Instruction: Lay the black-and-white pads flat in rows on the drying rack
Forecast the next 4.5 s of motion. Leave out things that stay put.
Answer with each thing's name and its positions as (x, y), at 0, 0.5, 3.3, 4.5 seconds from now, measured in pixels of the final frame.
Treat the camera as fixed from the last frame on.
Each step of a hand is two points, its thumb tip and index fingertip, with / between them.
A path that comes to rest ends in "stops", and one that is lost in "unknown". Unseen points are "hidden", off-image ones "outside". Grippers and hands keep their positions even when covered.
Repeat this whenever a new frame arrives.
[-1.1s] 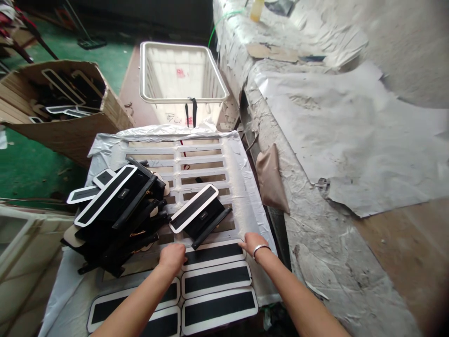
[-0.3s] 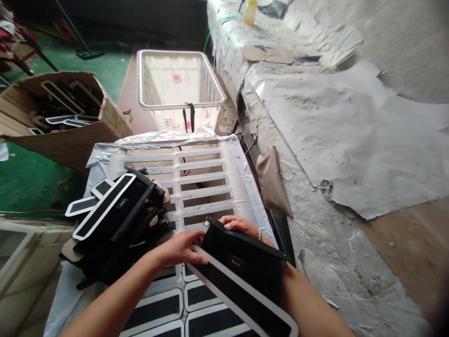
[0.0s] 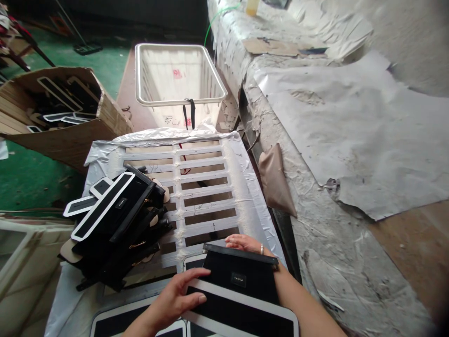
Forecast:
black pad with white rim: (239, 301) (225, 262) (215, 240) (215, 240)
black pad with white rim: (105, 206) (105, 206) (102, 199) (214, 241)
left hand: (204, 293)/(206, 268) (202, 258)/(199, 253) (84, 214)/(77, 209) (191, 249)/(192, 232)
right hand: (234, 237)/(231, 240) (245, 251)/(242, 242) (103, 223)/(119, 224) (215, 234)/(206, 232)

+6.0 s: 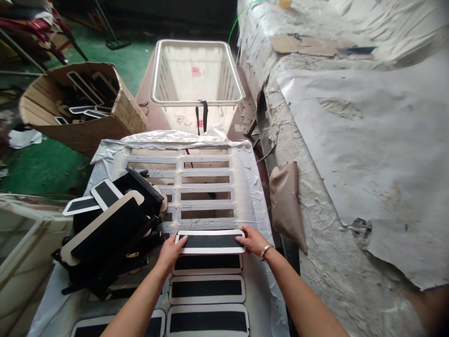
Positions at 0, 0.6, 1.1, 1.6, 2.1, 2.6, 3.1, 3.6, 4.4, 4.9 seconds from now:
black pad with white rim: (210, 242) (207, 238) (207, 238) (201, 238) (207, 236) stops
black pad with white rim: (103, 227) (103, 227) (103, 227) (103, 227) (135, 238) (181, 264) (197, 223) (212, 217) stops
left hand: (188, 234)/(187, 234) (180, 236)/(177, 238) (182, 243)/(188, 236) (174, 253)/(174, 239) (98, 259)/(103, 259) (142, 283)/(162, 249) (169, 208)/(171, 212) (186, 210)/(184, 215) (180, 213)/(178, 217) (184, 224)/(190, 213)
right hand: (236, 238)/(239, 236) (233, 234)/(237, 232) (229, 236)/(231, 237) (208, 243)/(208, 238) (156, 222)/(155, 222) (212, 250)/(208, 236) (222, 218)/(220, 218) (237, 214)/(239, 217) (234, 213)/(239, 217) (235, 215)/(234, 213)

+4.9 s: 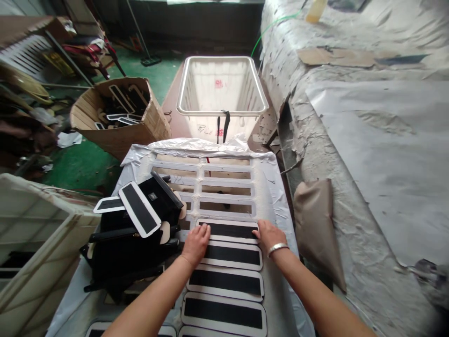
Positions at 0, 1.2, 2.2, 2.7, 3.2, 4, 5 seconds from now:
black pad with white rim: (140, 209) (138, 218) (226, 203) (235, 209) (230, 209) (227, 209) (224, 211)
left hand: (202, 236)/(208, 225) (131, 210)/(119, 193) (208, 211)/(213, 204) (208, 208)/(205, 215) (205, 204)/(198, 208) (208, 220)/(212, 210) (209, 234)/(203, 216)
right hand: (258, 233)/(255, 230) (157, 231)/(158, 226) (249, 192)/(248, 191) (256, 206)/(256, 204) (257, 211)/(256, 204) (249, 222)/(245, 212) (249, 233)/(245, 221)

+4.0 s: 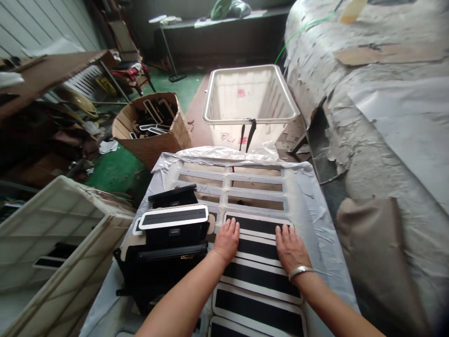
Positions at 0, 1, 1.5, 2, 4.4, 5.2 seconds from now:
black pad with white rim: (173, 218) (173, 218) (173, 218) (169, 213) (245, 187) (253, 202)
left hand: (234, 236)/(238, 224) (235, 252)/(228, 231) (175, 255)/(177, 237) (143, 220)/(141, 210) (214, 288)/(214, 268) (232, 203)/(225, 197)
right hand: (283, 243)/(276, 230) (284, 257)/(277, 241) (264, 236)/(274, 225) (190, 213)/(195, 209) (265, 205)/(245, 180) (251, 217)/(245, 194)

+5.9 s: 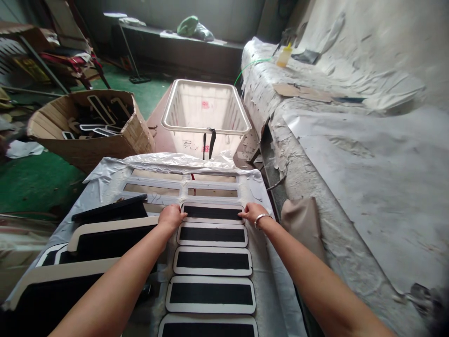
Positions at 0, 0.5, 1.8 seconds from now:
left hand: (186, 213)/(180, 216) (189, 220)/(192, 208) (196, 234)/(187, 220)
right hand: (239, 214)/(245, 214) (235, 216)/(231, 210) (231, 220)/(238, 212)

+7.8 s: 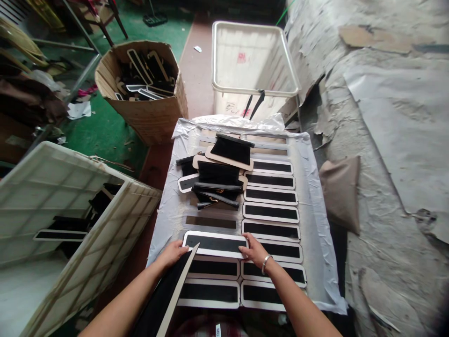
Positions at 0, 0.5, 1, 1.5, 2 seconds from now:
black pad with beige rim: (172, 292) (170, 303) (171, 304) (175, 303) (175, 302)
left hand: (190, 249)/(189, 252) (180, 248)/(175, 256) (179, 249)/(175, 255) (183, 254)/(183, 255) (187, 253)/(185, 252)
right hand: (240, 247)/(240, 238) (233, 248)/(236, 241) (231, 248)/(232, 242) (232, 248)/(236, 242) (234, 255)/(231, 252)

